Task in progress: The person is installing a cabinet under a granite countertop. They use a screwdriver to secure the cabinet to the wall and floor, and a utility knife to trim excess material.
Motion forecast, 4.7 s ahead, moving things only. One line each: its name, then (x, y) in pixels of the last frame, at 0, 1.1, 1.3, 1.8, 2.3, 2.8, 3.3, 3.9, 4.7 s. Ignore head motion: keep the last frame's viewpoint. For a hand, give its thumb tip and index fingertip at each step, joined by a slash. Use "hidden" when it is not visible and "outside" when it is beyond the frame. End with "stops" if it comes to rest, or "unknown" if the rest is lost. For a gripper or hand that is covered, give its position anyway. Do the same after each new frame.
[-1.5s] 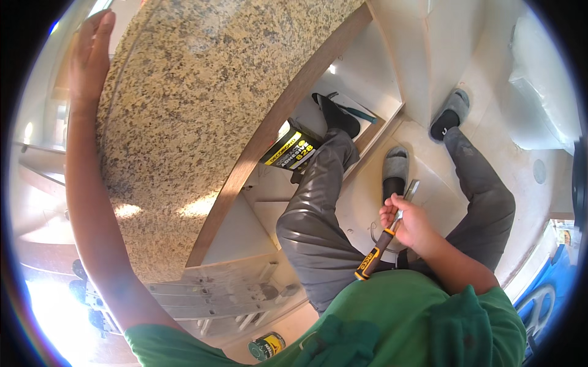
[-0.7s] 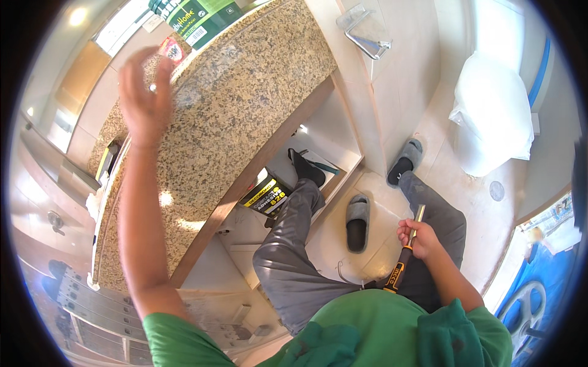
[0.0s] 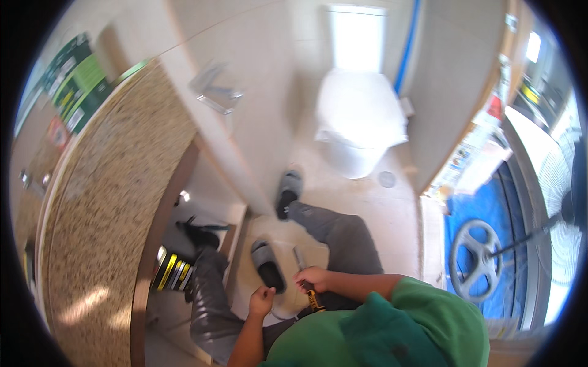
chisel with black and yellow handle: (307, 284) (310, 288) (309, 286) (310, 286) (311, 286) (310, 286) (298, 250) (298, 241) (297, 243)
left hand: (274, 289)/(270, 294) (284, 294)/(279, 297) (284, 294)/(280, 297) (287, 295)/(282, 297) (286, 294)/(281, 297) (286, 295)/(281, 298) (262, 283)/(266, 288) (233, 151)/(223, 162) (231, 140)/(222, 149)
right hand: (294, 279)/(297, 281) (299, 287)/(300, 288) (299, 286)/(299, 285) (301, 285)/(302, 284) (301, 285)/(301, 282) (300, 286)/(300, 283) (288, 246)/(288, 243) (292, 244)/(289, 239) (293, 243)/(290, 241)

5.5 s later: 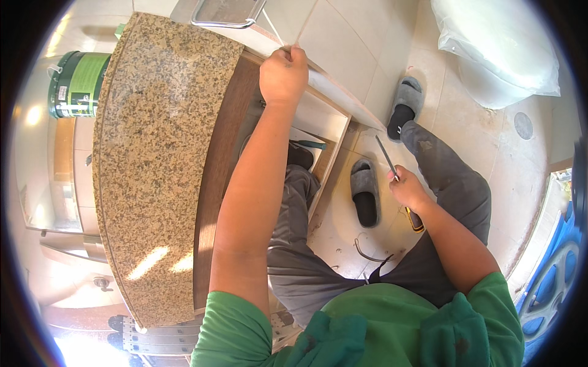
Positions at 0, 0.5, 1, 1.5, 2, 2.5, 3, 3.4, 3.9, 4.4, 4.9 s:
left hand: (297, 47)/(293, 64) (296, 47)/(291, 64) (291, 52)/(288, 47) (288, 52)/(291, 48) (288, 53)/(292, 47) (285, 54)/(288, 47) (285, 57)/(288, 50) (284, 52)/(281, 50) (294, 50)/(281, 65) (316, 61)/(292, 71) (299, 49)/(292, 68)

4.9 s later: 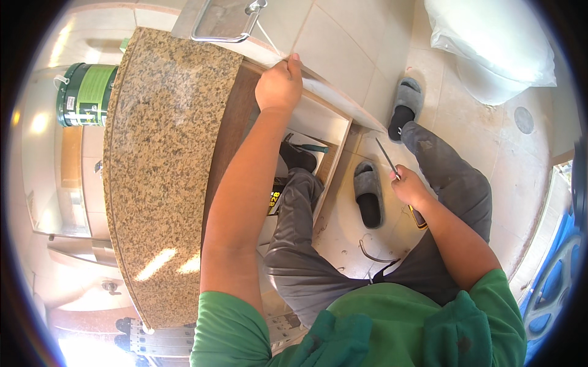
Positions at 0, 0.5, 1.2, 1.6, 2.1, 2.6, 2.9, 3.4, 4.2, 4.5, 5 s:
chisel with black and yellow handle: (401, 183) (400, 183) (400, 183) (400, 183) (401, 182) (402, 183) (402, 181) (403, 182) (404, 184) (363, 199) (290, 198)
left hand: (297, 56)/(292, 74) (283, 56)/(278, 71) (284, 64)/(288, 55) (308, 88)/(299, 91) (289, 62)/(286, 55) (291, 52)/(287, 52) (294, 53)/(286, 48) (290, 58)/(285, 48) (334, 183)/(335, 188) (347, 224)/(345, 211) (305, 211)/(293, 198)
right hand: (396, 180)/(394, 177) (396, 182)/(394, 178) (396, 181)/(395, 178) (395, 181)/(394, 177) (396, 180)/(395, 178) (397, 181)/(396, 179) (396, 180)/(396, 178) (397, 181)/(397, 178) (393, 174)/(396, 182) (357, 177)/(351, 181) (275, 162)/(276, 164)

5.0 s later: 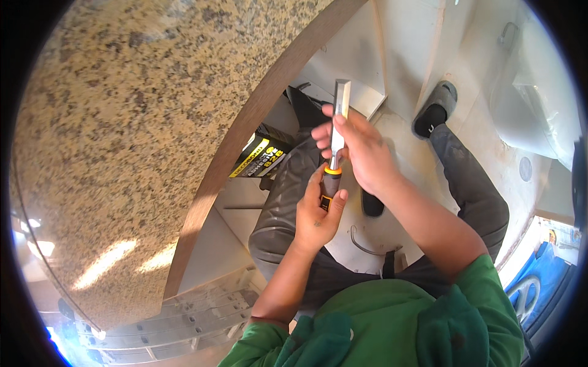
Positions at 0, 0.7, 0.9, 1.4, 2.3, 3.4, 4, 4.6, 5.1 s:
chisel with black and yellow handle: (334, 170) (308, 144) (306, 141) (301, 147) (296, 135) (304, 146) (293, 143) (293, 146) (294, 136)
left hand: (345, 192)/(326, 169) (319, 164)/(307, 150) (318, 158)/(306, 144) (312, 161)/(298, 141) (306, 155)/(293, 140) (314, 160)/(303, 144) (307, 154)/(293, 142) (307, 152)/(295, 141) (307, 146)/(295, 134)
right hand: (342, 114)/(324, 116) (328, 77)/(295, 90) (325, 74)/(297, 85) (325, 72)/(295, 96) (320, 65)/(297, 89) (329, 75)/(300, 91) (321, 72)/(294, 96) (322, 72)/(296, 96) (323, 66)/(297, 87)

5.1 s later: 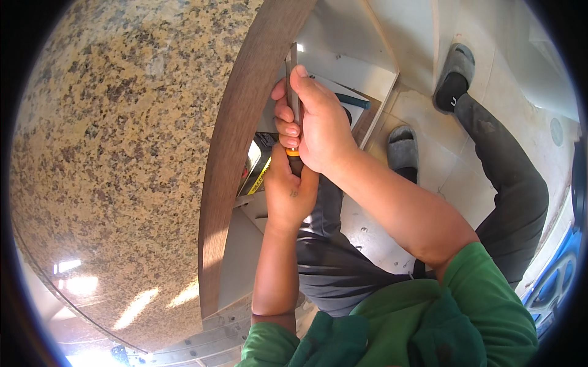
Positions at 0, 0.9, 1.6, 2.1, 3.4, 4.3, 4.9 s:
chisel with black and yellow handle: (293, 151) (292, 143) (302, 128) (303, 127) (365, 137) (461, 193) (480, 185)
left hand: (313, 157)/(298, 145) (315, 151)/(299, 139) (321, 138)/(303, 127) (325, 131)/(309, 123) (374, 161)/(359, 144) (418, 220)/(416, 225) (413, 237)/(407, 234)
right hand: (302, 66)/(281, 98) (305, 60)/(282, 91) (310, 44)/(289, 74) (312, 39)/(296, 70) (377, 64)/(357, 86) (471, 139)/(456, 153) (492, 135)/(476, 145)

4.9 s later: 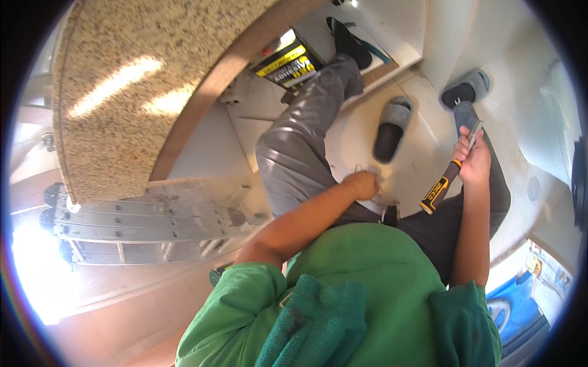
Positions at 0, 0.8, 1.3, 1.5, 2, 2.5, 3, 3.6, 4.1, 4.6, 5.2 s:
chisel with black and yellow handle: (456, 164) (451, 200) (452, 198) stops
left hand: (378, 188)/(373, 186) (388, 175)/(381, 174) stops
right hand: (480, 131)/(464, 131) (450, 170)/(448, 167) stops

